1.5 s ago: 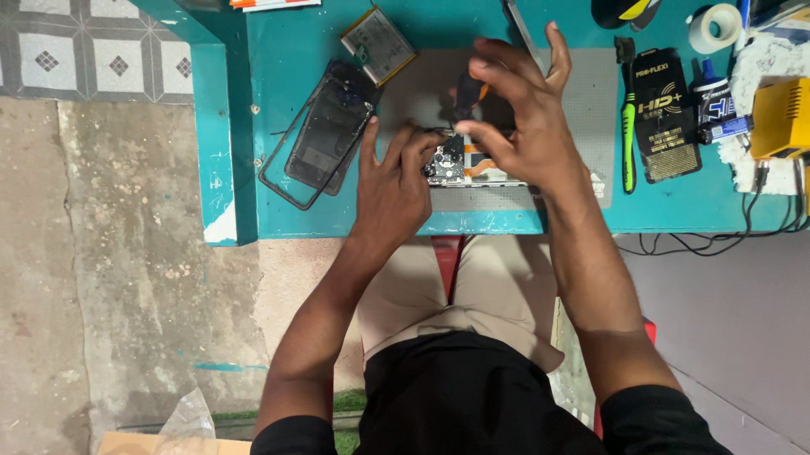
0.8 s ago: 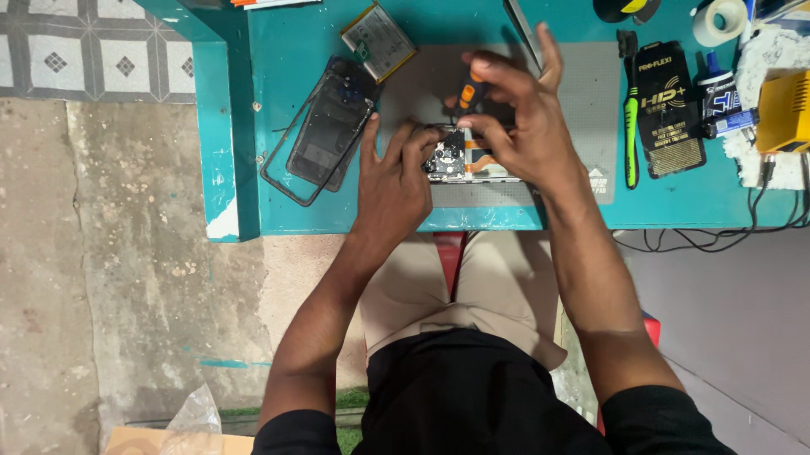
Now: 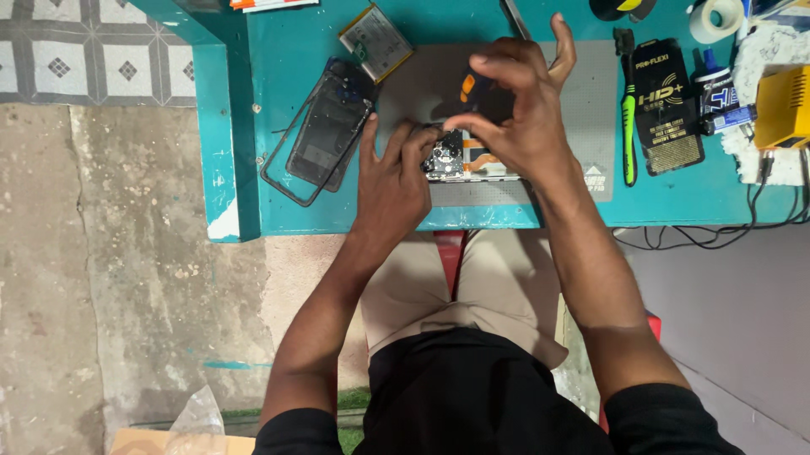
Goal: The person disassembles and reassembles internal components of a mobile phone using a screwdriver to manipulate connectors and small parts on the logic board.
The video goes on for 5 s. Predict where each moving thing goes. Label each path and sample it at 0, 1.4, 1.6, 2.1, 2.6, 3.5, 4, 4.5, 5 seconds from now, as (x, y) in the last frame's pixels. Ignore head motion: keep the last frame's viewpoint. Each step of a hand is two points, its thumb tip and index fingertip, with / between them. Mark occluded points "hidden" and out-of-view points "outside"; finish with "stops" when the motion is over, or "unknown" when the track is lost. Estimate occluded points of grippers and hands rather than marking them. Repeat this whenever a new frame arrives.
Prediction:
black and orange screwdriver: (470, 90) (468, 93) (463, 94) (463, 105) (459, 99) (458, 98) (459, 89) stops
right hand: (441, 129)/(475, 61) (442, 136)/(475, 69) (453, 128)/(469, 76) (434, 137)/(466, 73) (448, 132)/(466, 75) (439, 133)/(461, 74) (437, 134)/(464, 61) stops

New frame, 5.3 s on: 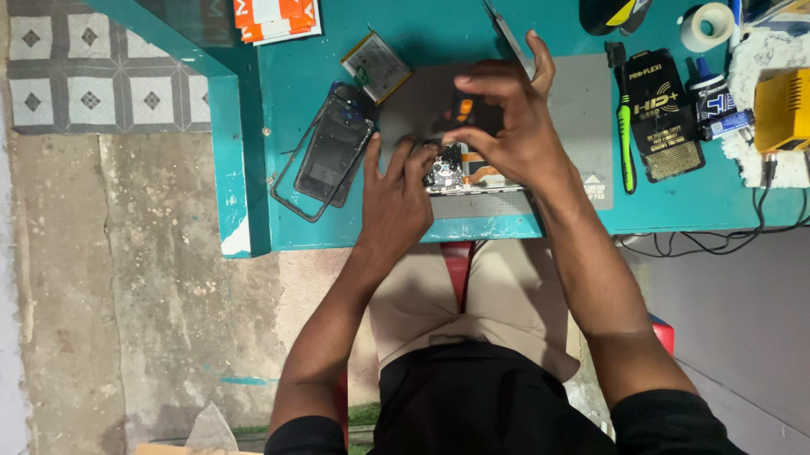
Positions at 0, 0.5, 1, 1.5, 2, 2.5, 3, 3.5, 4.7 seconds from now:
black and orange screwdriver: (462, 109) (460, 107) (689, 127) (706, 145) (714, 138) (721, 143) (713, 145) (670, 171) (511, 186)
opened phone with exposed logic board: (476, 168) (475, 168) (479, 167) (489, 155) stops
left hand: (416, 173)/(426, 151) (417, 176)/(427, 154) (416, 175)/(435, 150) (474, 125)/(472, 114) (572, 87)/(586, 79) (576, 78)/(583, 77) (499, 54)/(510, 42) (422, 167)/(415, 159) (419, 167)/(407, 164)
right hand: (442, 146)/(465, 82) (439, 150)/(465, 81) (628, 128)/(766, 131) (659, 136)/(784, 146) (675, 128)/(789, 142) (679, 124)/(801, 138) (669, 134)/(788, 148) (623, 163)/(747, 174) (468, 185)/(561, 183)

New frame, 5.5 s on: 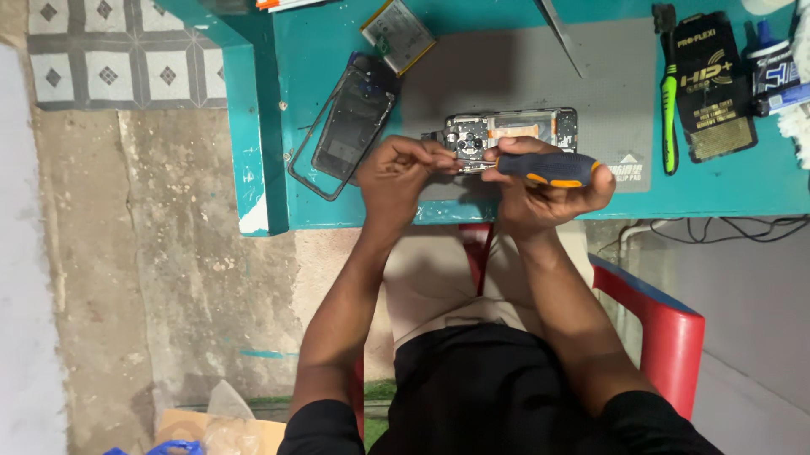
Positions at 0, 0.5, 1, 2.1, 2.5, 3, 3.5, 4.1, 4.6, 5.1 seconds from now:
black and orange screwdriver: (535, 167) (548, 124) (489, 93) (476, 101) (458, 86) (454, 85) (459, 75) stops
opened phone with exposed logic board: (511, 139) (511, 139) (509, 144) (509, 143) (509, 142) (502, 139) (502, 132) (495, 130) stops
left hand: (437, 156)/(426, 155) (447, 156)/(454, 151) (426, 154)/(433, 122) (426, 152)/(432, 119) (434, 151)/(443, 123) (473, 176)/(459, 153) (472, 174)/(460, 148) stops
right hand: (499, 162)/(601, 164) (515, 128)/(608, 106) (478, 104)/(518, 61) (470, 109)/(498, 70) (461, 108)/(466, 53) (451, 115)/(454, 49) (448, 121)/(452, 53) (449, 118)/(461, 48) (453, 114)/(461, 54) (446, 112)/(461, 52)

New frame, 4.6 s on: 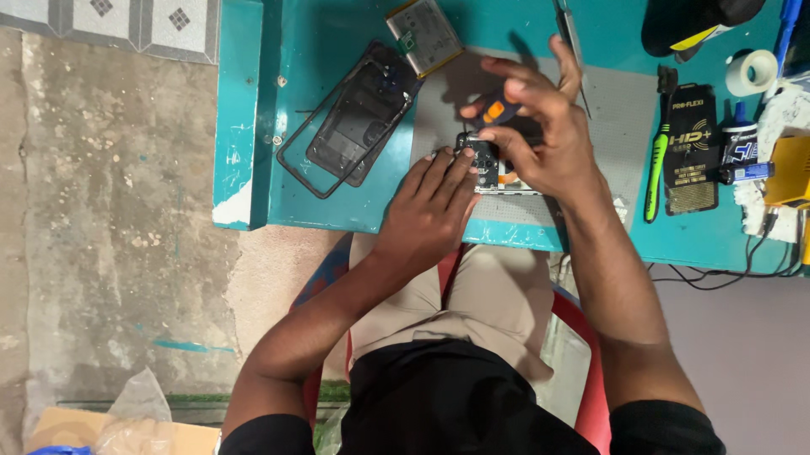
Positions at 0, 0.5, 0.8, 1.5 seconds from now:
black and orange screwdriver: (494, 110) (493, 105) (488, 110) (664, 192)
opened phone with exposed logic board: (515, 166) (513, 166) (519, 171) (534, 191)
right hand: (474, 140)/(507, 87) (464, 136)/(508, 85) (460, 138)/(503, 85) (614, 192)/(660, 186)

